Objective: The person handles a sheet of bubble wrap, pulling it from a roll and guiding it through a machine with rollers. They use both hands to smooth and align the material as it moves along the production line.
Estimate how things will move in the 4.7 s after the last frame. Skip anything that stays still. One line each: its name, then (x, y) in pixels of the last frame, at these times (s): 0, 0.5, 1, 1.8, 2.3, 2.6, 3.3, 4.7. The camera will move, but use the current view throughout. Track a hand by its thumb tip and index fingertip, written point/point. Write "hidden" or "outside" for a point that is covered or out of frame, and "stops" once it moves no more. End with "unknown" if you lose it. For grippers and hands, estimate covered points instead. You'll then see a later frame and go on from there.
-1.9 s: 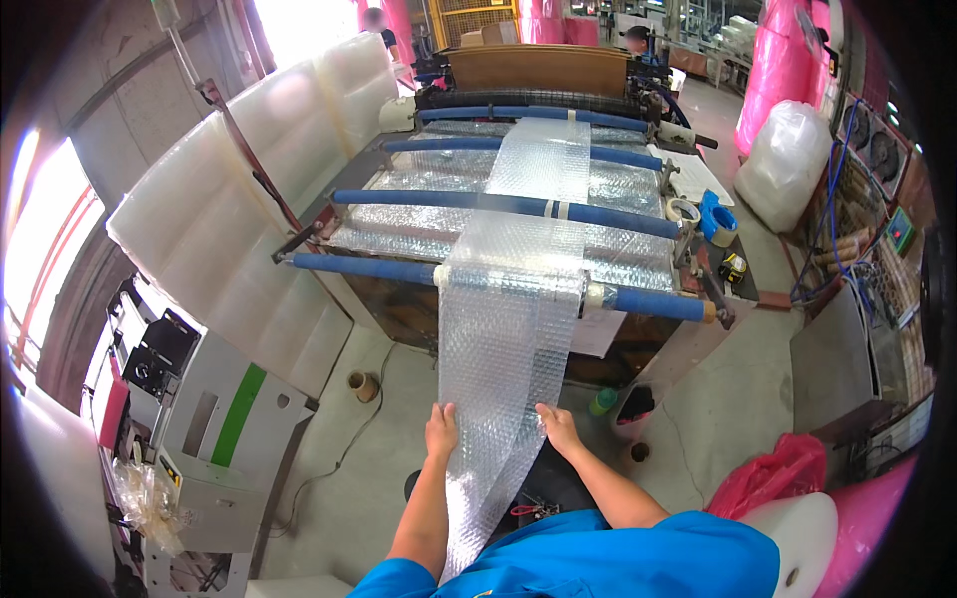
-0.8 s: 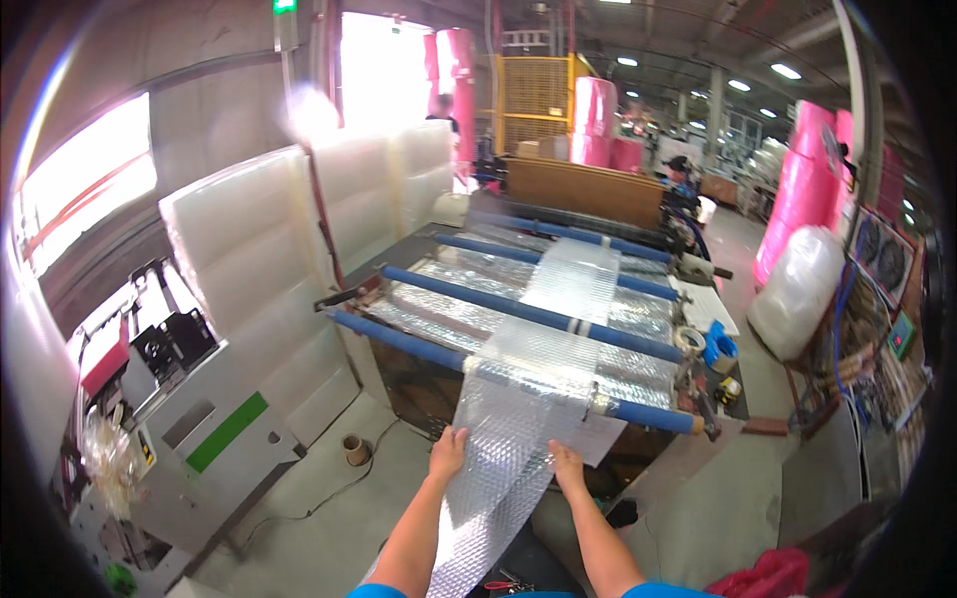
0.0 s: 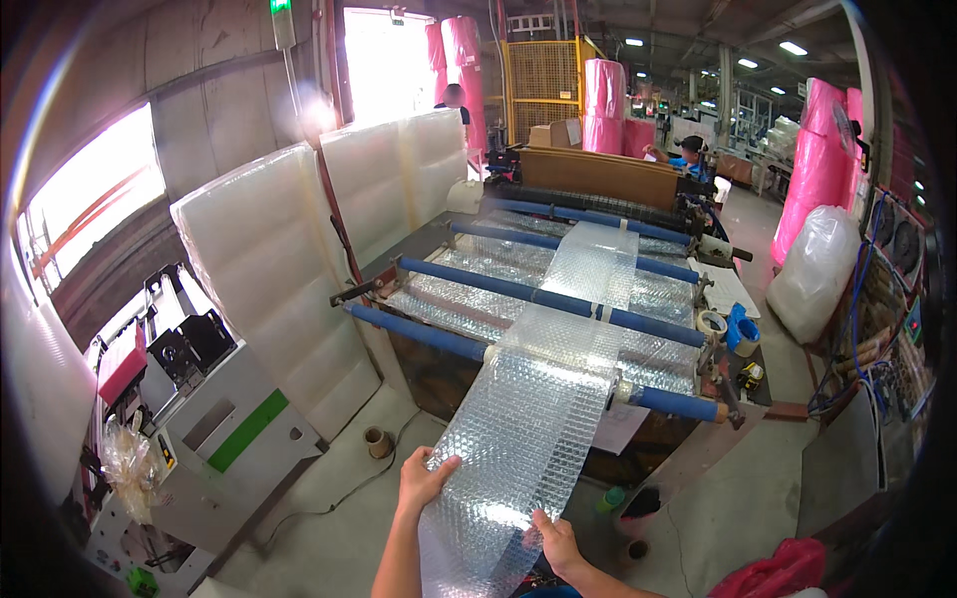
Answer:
left hand: (458, 462)/(439, 463) (488, 455)/(467, 459) (488, 454)/(468, 458) (482, 458)/(464, 462) (497, 391)/(473, 399) (483, 452)/(457, 452) (468, 448)/(463, 458) (469, 449)/(464, 456)
right hand: (539, 512)/(526, 533) (550, 487)/(546, 493) (551, 486)/(546, 494) (547, 491)/(544, 500) (569, 425)/(565, 431) (536, 485)/(534, 492) (551, 492)/(547, 506) (552, 492)/(545, 507)

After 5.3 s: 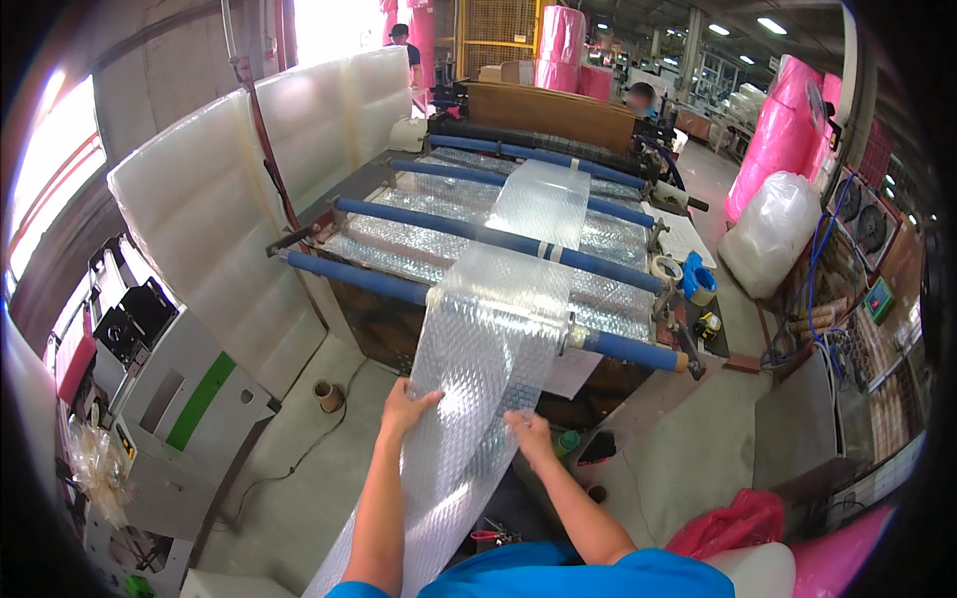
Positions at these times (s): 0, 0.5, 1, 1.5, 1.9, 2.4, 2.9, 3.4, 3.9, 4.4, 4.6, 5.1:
clear bubble wrap sheet: (481, 374) (473, 388) (479, 375) (478, 376) (479, 372) (482, 375) (482, 368) (468, 397) (472, 399) (480, 388) stops
left hand: (436, 395)/(414, 388) (410, 433)/(394, 428) (428, 422)/(412, 427) (428, 420)/(416, 428) (425, 423)/(414, 428) (431, 397)/(424, 405) (443, 364)/(426, 364) (417, 411)/(399, 405) (407, 405)/(392, 409) (426, 401)/(410, 405) stops
right hand: (508, 415)/(507, 417) (496, 470)/(494, 490) (500, 442)/(501, 453) (500, 445)/(501, 457) (500, 446)/(500, 459) (513, 422)/(516, 435) (530, 370)/(526, 386) (497, 453)/(496, 474) (505, 453)/(499, 472) (507, 440)/(505, 456) stops

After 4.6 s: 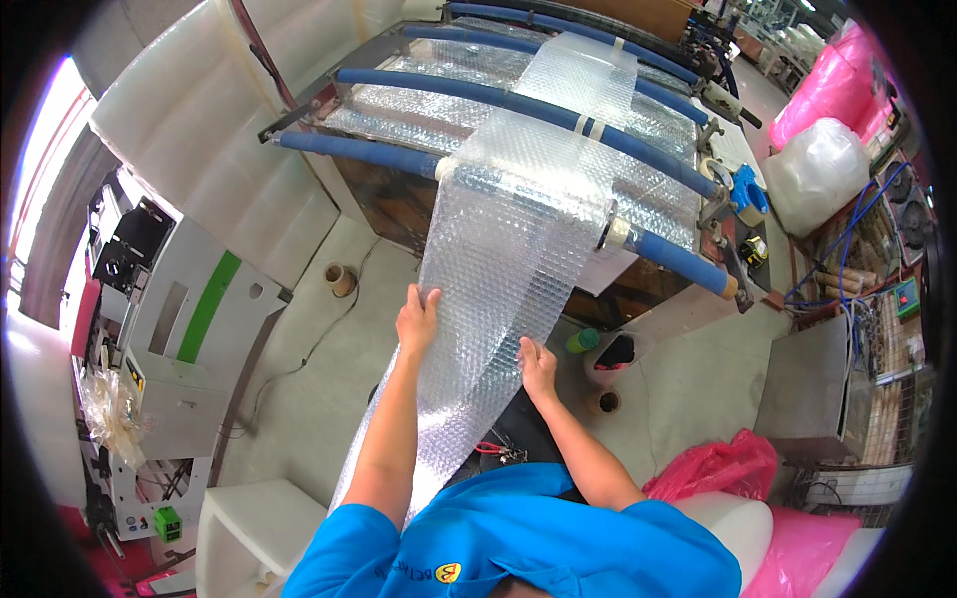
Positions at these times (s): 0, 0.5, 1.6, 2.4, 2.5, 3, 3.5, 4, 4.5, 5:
clear bubble wrap sheet: (498, 277) (494, 277) (477, 298) (490, 273) (490, 269) (484, 270) (485, 259) (503, 243) (486, 285) (482, 289)
left hand: (437, 291)/(421, 294) (437, 294)/(420, 295) (425, 293)/(394, 288) (430, 291)/(415, 302) (430, 291)/(417, 299) (431, 289)/(420, 296) (429, 287)/(418, 295) (462, 205)/(431, 214) (421, 308)/(391, 295) (397, 293)/(391, 297)
right hand: (525, 339)/(520, 354) (525, 339)/(520, 358) (508, 363)/(502, 378) (512, 347)/(507, 363) (512, 346)/(506, 362) (509, 344)/(505, 358) (507, 342)/(501, 351) (550, 257)/(542, 279) (506, 355)/(505, 377) (519, 365)/(514, 388)

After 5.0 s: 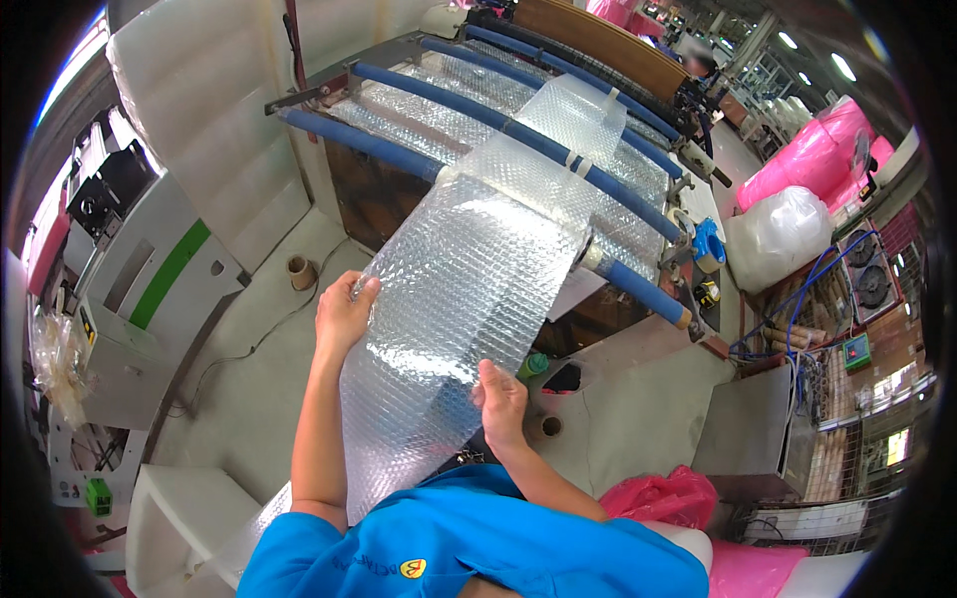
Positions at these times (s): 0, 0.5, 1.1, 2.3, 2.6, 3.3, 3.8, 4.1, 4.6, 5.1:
clear bubble wrap sheet: (461, 292) (466, 295) (459, 301) (462, 290) (461, 297) (470, 274) (471, 275) (470, 275) (477, 271) (467, 283)
left hand: (378, 285)/(369, 289) (402, 290)/(394, 300) (401, 289)/(392, 299) (405, 312)/(378, 303) (386, 301)/(370, 298) (412, 303)/(399, 303) (411, 302)/(401, 302) (410, 303)/(399, 303) (431, 255)/(416, 253) (421, 286)/(393, 281)
right hand: (489, 366)/(480, 388) (490, 350)/(486, 370) (491, 349)/(485, 366) (468, 366)/(466, 379) (478, 381)/(465, 395) (479, 352)/(474, 363) (478, 353)/(473, 360) (478, 353)/(471, 361) (506, 310)/(498, 328) (492, 320)/(493, 326)

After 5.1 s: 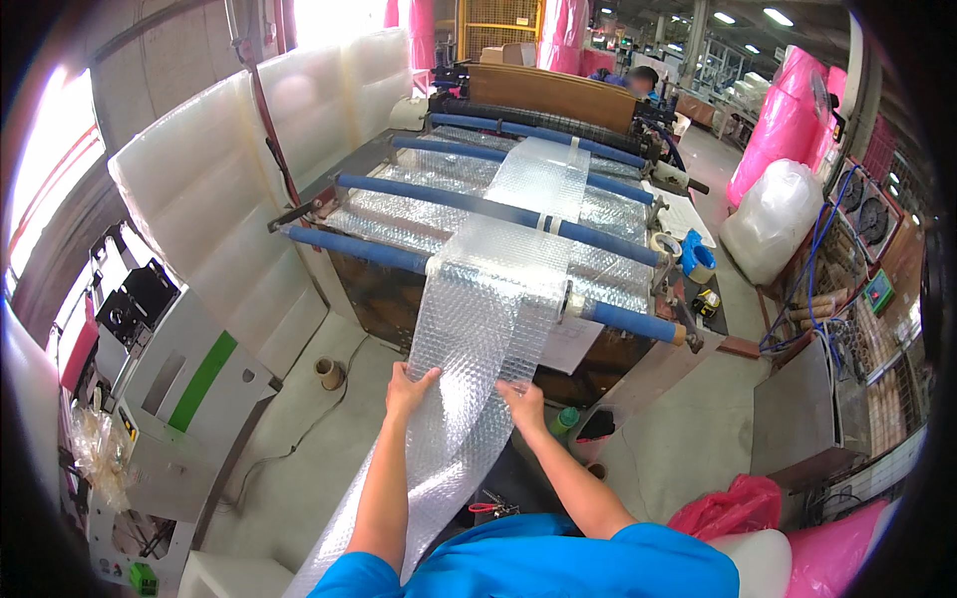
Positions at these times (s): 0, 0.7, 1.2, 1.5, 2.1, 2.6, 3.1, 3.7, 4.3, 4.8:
left hand: (435, 366)/(410, 366) (433, 368)/(421, 373) (430, 370)/(421, 375) (430, 369)/(422, 374) (428, 375)/(424, 375) (447, 302)/(430, 301) (411, 408)/(391, 403) (427, 393)/(415, 393) stops
right hand: (505, 384)/(508, 389) (510, 399)/(510, 413) (509, 405)/(505, 415) (510, 406)/(506, 417) (508, 414)/(506, 429) (534, 338)/(529, 354) (493, 429)/(492, 440) (507, 407)/(503, 418) (502, 405)/(496, 412) (500, 405)/(494, 412)

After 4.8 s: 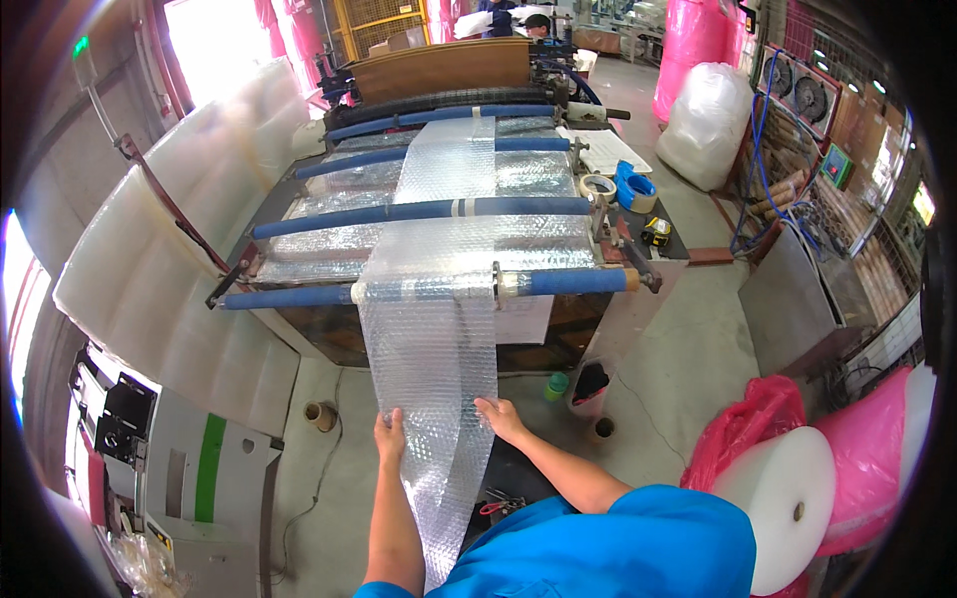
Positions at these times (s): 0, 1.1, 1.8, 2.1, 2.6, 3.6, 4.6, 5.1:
clear bubble wrap sheet: (434, 366) (455, 430) (430, 361) (431, 364) (432, 368) (432, 369) (429, 369) (426, 363)
left hand: (398, 410)/(393, 411) (417, 393)/(389, 387) (396, 401)/(390, 407) (396, 397)/(391, 404) (400, 396)/(394, 404) (387, 326)/(372, 331) (391, 393)/(385, 399) (390, 394)/(385, 407)
right hand: (476, 401)/(475, 409) (480, 378)/(483, 375) (473, 394)/(476, 410) (473, 394)/(475, 409) (476, 393)/(479, 409) (471, 323)/(473, 340) (477, 403)/(482, 417) (474, 407)/(476, 420)

